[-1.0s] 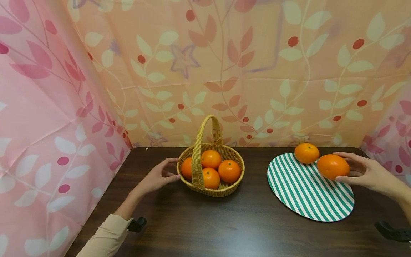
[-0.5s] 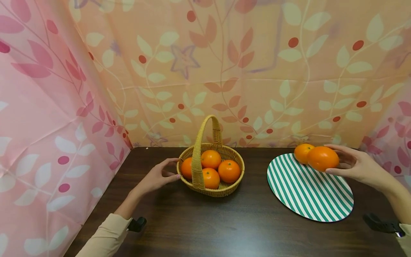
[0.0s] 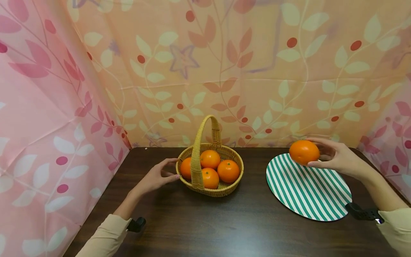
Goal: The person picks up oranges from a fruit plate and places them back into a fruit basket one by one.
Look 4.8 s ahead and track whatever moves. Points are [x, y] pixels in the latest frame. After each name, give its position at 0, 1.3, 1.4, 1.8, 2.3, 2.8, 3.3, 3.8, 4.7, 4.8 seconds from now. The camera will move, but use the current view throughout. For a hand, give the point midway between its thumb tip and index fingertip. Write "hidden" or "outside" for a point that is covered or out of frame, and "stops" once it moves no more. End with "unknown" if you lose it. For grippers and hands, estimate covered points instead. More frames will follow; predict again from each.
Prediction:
deep orange-colored orange: [304, 152] [248, 146] [245, 146] [232, 147] [227, 149] stops
right hand: [308, 152] [251, 146] [246, 145] [234, 146] [230, 148] [255, 152] [277, 152] [292, 152] [323, 153] [324, 153]

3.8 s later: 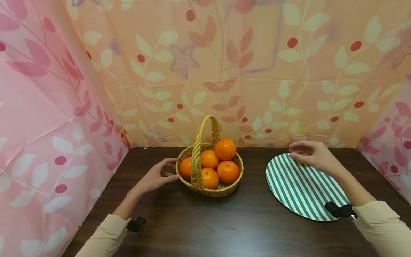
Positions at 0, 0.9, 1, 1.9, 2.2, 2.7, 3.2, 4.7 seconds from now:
lighter yellowish orange: [305, 154] [305, 154] [305, 154] [305, 154] [305, 154] [308, 155] [307, 157] [256, 155]
right hand: [291, 152] [323, 154] [324, 154] [312, 149] [308, 153] [312, 154] [312, 156] [259, 154]

